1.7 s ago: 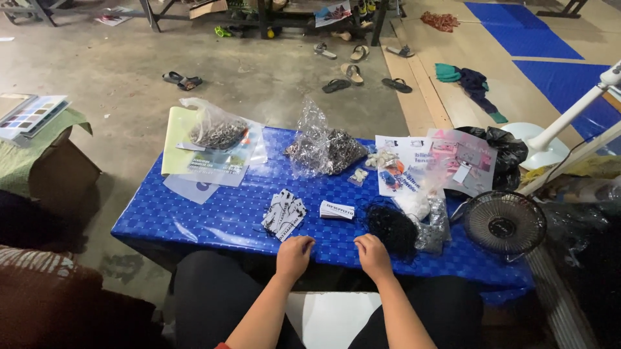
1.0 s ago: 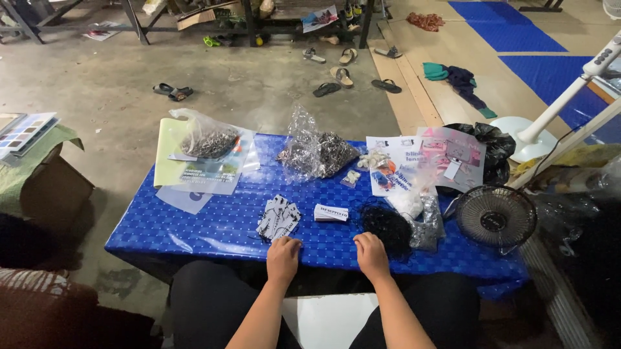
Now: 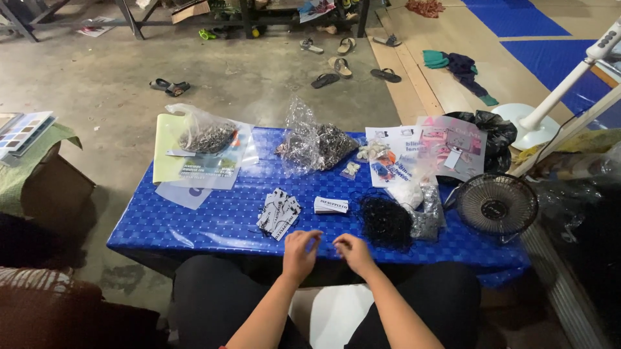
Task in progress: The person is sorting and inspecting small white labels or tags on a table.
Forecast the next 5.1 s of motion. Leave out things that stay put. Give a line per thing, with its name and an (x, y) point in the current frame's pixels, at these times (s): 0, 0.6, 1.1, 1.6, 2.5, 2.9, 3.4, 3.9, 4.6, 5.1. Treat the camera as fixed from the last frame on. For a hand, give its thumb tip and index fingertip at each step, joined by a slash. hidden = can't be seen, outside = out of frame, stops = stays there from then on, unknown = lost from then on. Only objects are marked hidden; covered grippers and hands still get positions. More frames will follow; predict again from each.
white printed hang tag: (332, 204) (332, 204) (332, 204) (332, 204) (332, 204) (334, 204) (335, 210) (333, 213) (334, 209) (306, 228)
thin black tag string: (328, 239) (328, 241) (327, 240) (328, 239) (335, 246) (340, 242) stops
left hand: (317, 241)/(322, 234) (298, 245)/(302, 243) (298, 244)/(300, 239) (299, 242)/(298, 242) (320, 224)/(326, 214) (325, 211)/(330, 186) (320, 215)/(326, 207) (328, 216)/(330, 207) (330, 214)/(330, 204) (312, 230)/(312, 238)
right hand: (336, 244)/(333, 242) (354, 244)/(353, 241) (356, 243)/(354, 239) (356, 242)/(356, 240) (337, 246)/(335, 247) (341, 243)/(338, 245) stops

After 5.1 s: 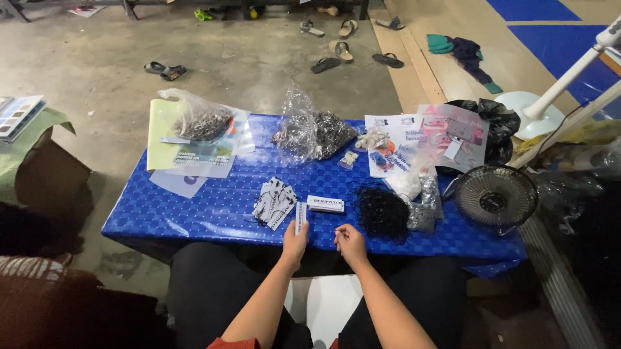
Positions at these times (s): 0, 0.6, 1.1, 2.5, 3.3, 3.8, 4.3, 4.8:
white printed hang tag: (301, 218) (295, 229) (305, 234) (315, 237) stops
thin black tag string: (336, 231) (331, 230) (325, 238) hidden hidden hidden hidden hidden
left hand: (306, 221)/(307, 228) (304, 227)/(302, 229) (314, 235)/(313, 239) (317, 242)/(322, 240) (320, 241)/(322, 241) (318, 242)/(322, 240) (314, 246)/(323, 240) (320, 242)/(319, 237)
right hand: (337, 232)/(334, 231) (334, 232)/(331, 231) (326, 236)/(325, 237) (321, 238)/(322, 240) (325, 239)/(326, 240) (322, 242)/(328, 242) (327, 239)/(329, 239) (328, 236)/(329, 234)

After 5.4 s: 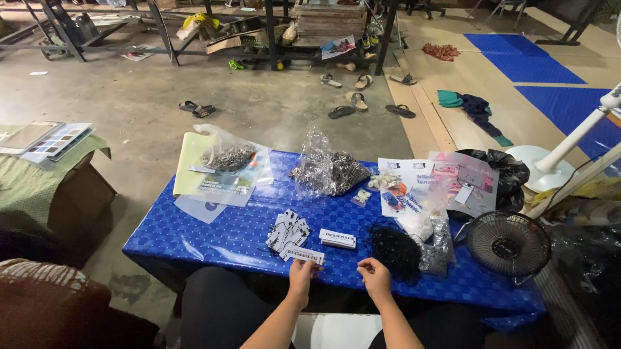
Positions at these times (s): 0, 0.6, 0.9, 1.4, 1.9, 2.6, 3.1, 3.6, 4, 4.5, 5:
white printed hang tag: (305, 255) (303, 252) (320, 263) (337, 267) (337, 272) (345, 283) (349, 287) (358, 280) (368, 274) (375, 269) (348, 282)
left hand: (314, 260)/(312, 255) (318, 256)/(316, 254) (334, 268)/(333, 266) (330, 265)/(326, 259) (337, 277)/(338, 273) (337, 271)/(339, 269) (341, 277)/(342, 281) (341, 280)/(340, 284) (341, 280)/(341, 283) (317, 264)/(315, 265) (340, 282)/(347, 273)
right hand: (358, 267)/(357, 266) (369, 264)/(366, 262) (352, 269)/(349, 258) (347, 266)/(346, 271) (343, 268)/(339, 262) (347, 266)/(350, 265) (344, 269)/(344, 266) (358, 260)/(358, 261) (371, 258)/(371, 256) (375, 258)/(381, 251) (341, 268)/(343, 260)

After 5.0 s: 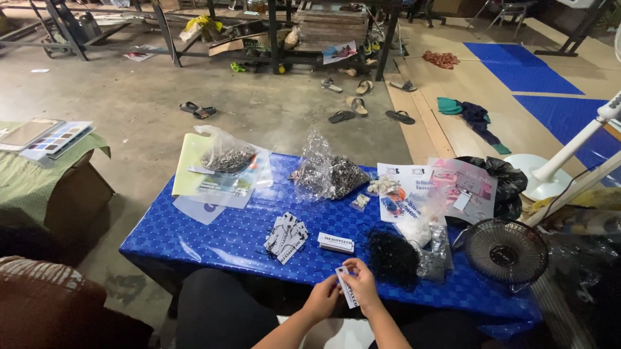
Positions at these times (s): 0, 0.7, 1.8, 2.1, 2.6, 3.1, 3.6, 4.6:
white printed hang tag: (347, 287) (381, 273) (376, 270) (354, 274) (342, 283) (345, 269) (346, 262) (346, 263)
thin black tag string: hidden hidden hidden hidden hidden (335, 276) (341, 279) (339, 263)
left hand: (339, 287)/(346, 279) (337, 285)/(338, 286) (338, 287)/(343, 284) (350, 296)/(356, 294) (334, 278)/(336, 271) (339, 283)/(342, 275) (339, 286)/(342, 279) (337, 273)/(337, 261)
right hand: (341, 273)/(343, 265) (381, 262)/(384, 258) (375, 263)/(380, 261) (360, 279)/(352, 266) (349, 288)/(354, 282) (348, 277)/(358, 273) stops

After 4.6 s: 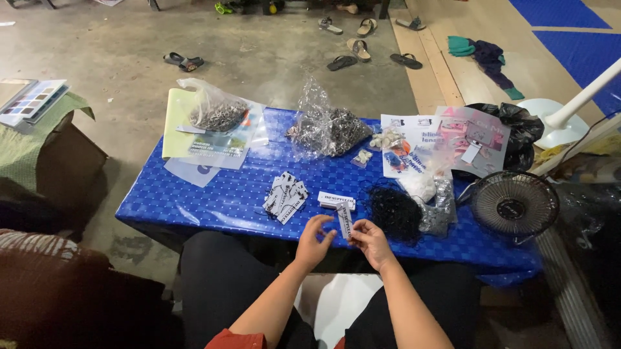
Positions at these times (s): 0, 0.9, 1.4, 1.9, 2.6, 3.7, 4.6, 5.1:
white printed hang tag: (344, 221) (338, 227) (337, 226) (340, 225) (330, 220) (249, 180) (291, 197) (292, 205)
thin black tag string: (337, 222) (328, 211) (331, 217) (336, 220) (328, 216) (241, 176) hidden hidden
left hand: (335, 232)/(335, 221) (324, 214)/(323, 210) (329, 218)/(329, 215) (336, 223)/(335, 219) (327, 220)/(327, 219) (244, 183)/(242, 182) (293, 200)/(292, 189) (366, 277)/(373, 270)
right hand: (350, 233)/(354, 227) (344, 238)/(347, 232) (344, 237)/(346, 231) (344, 236)/(347, 230) (345, 232)/(345, 231) (349, 232)/(345, 229) (364, 226)/(361, 225) (392, 229)/(389, 225)

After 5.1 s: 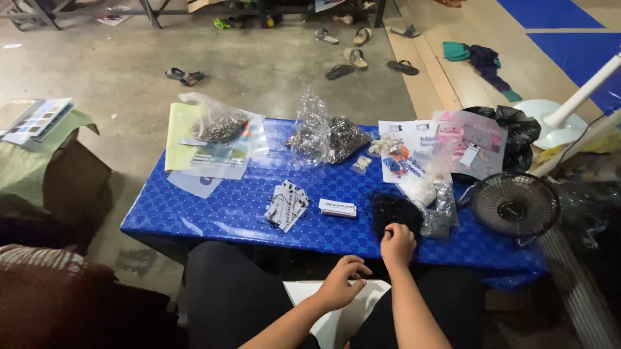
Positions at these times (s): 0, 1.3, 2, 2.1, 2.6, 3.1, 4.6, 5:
thin black tag string: (390, 228) (330, 250) (328, 249) (328, 249) (331, 246) (331, 241) (337, 245) (349, 240)
left hand: (363, 282)/(370, 275) (333, 254)/(336, 242) (327, 252)/(332, 251) (328, 250)/(331, 249) (328, 248)/(329, 249) (308, 237)/(309, 237) (331, 252)/(335, 247) (334, 253)/(336, 252)
right hand: (389, 234)/(386, 230) (336, 250)/(330, 249) (334, 252)/(323, 248) (334, 251)/(325, 248) (341, 248)/(334, 246) (350, 242)/(349, 242) (342, 244)/(340, 244) (363, 234)/(361, 232)

